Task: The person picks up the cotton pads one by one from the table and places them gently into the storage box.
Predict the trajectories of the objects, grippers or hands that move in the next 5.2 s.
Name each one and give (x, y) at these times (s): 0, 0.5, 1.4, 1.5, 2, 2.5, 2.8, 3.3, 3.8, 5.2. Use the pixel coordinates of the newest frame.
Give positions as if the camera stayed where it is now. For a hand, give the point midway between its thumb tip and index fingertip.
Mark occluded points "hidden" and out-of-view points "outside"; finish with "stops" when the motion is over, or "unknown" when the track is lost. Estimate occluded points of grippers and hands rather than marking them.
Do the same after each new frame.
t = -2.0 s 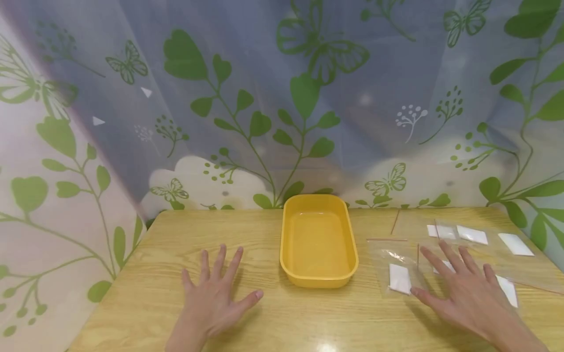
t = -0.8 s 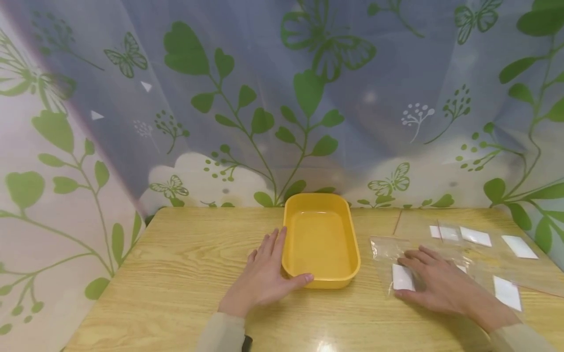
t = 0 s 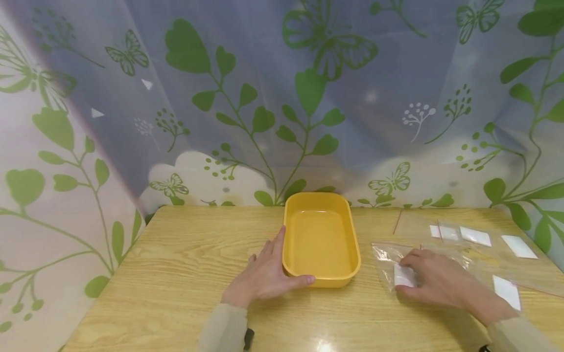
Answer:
cotton pad in clear zip bag: (402, 272) (402, 272) (400, 258) (399, 256) (383, 245) (360, 240) (349, 239) (331, 241) (323, 242) (323, 254)
right hand: (391, 273) (389, 271) (389, 257) (387, 256) (370, 245) (351, 240) (340, 240) (325, 243) (316, 243) (359, 242)

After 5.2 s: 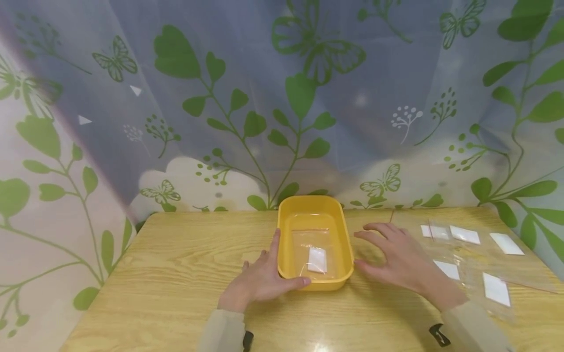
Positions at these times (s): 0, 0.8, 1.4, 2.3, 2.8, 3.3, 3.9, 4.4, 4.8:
cotton pad in clear zip bag: (464, 235) (464, 235) (464, 235) (464, 235) (464, 235) (464, 235) (455, 232) (451, 232) (447, 233)
right hand: (353, 244) (383, 239) (402, 236) (425, 233) (435, 230) (440, 233) (444, 237) (445, 236) (443, 233)

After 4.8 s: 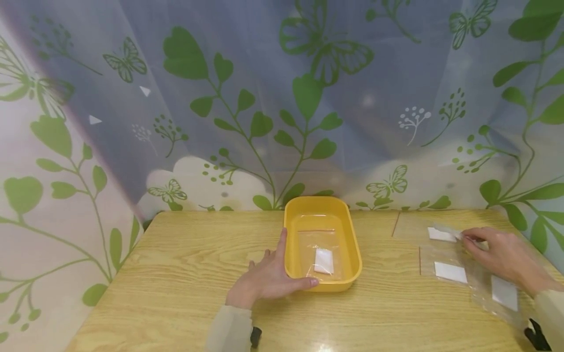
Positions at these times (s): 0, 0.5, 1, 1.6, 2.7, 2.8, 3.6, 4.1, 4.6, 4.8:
cotton pad in clear zip bag: (456, 235) (449, 234) (439, 234) (427, 231) (400, 227) (397, 226) (370, 217) (348, 215) (333, 217) (325, 218)
right hand: (450, 235) (446, 232) (439, 231) (427, 228) (403, 222) (400, 221) (373, 214) (354, 210) (339, 212) (333, 213)

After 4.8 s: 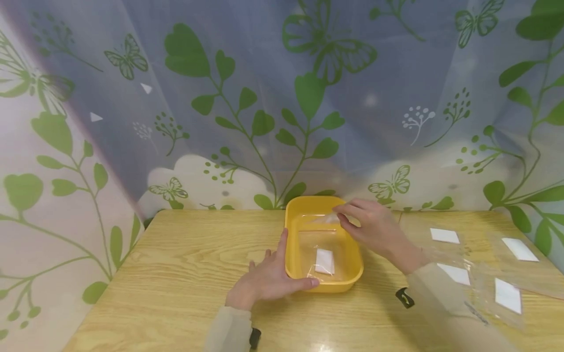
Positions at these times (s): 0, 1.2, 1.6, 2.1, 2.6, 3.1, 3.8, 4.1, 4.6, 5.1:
cotton pad in clear zip bag: (327, 218) (316, 242) (324, 252) stops
right hand: (335, 213) (321, 229) (323, 229) (330, 230) (343, 234) (360, 239) (387, 245) (399, 250) (415, 253) (438, 259)

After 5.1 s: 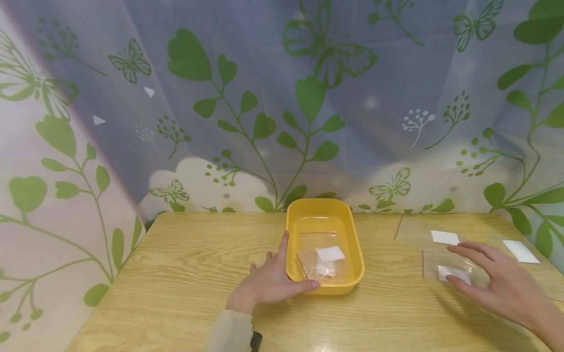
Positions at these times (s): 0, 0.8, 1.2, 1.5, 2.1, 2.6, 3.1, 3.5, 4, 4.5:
cotton pad in clear zip bag: (510, 295) (510, 295) (510, 295) (510, 298) (510, 299) (501, 290) (483, 273) (467, 260) (451, 252) (431, 239)
right hand: (439, 260) (477, 267) (482, 276) (486, 284) (484, 294) (479, 287) (473, 278) (460, 270) (444, 260) (426, 251)

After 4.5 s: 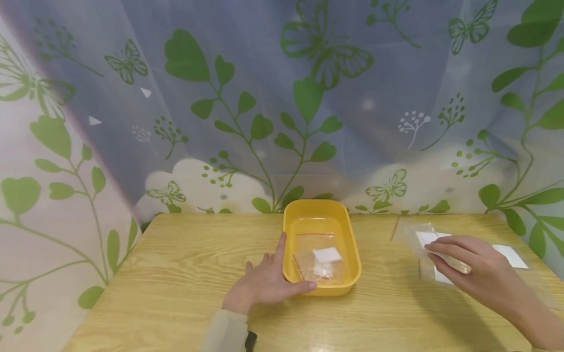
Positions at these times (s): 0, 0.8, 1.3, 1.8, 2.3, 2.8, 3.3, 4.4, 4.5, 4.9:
cotton pad in clear zip bag: (426, 240) (398, 235) (372, 230) (347, 229) (334, 229) (325, 235) (323, 254) stops
right hand: (422, 251) (396, 245) (369, 239) (346, 238) (332, 237) (326, 240) (333, 244) (367, 256) (371, 257) (384, 262)

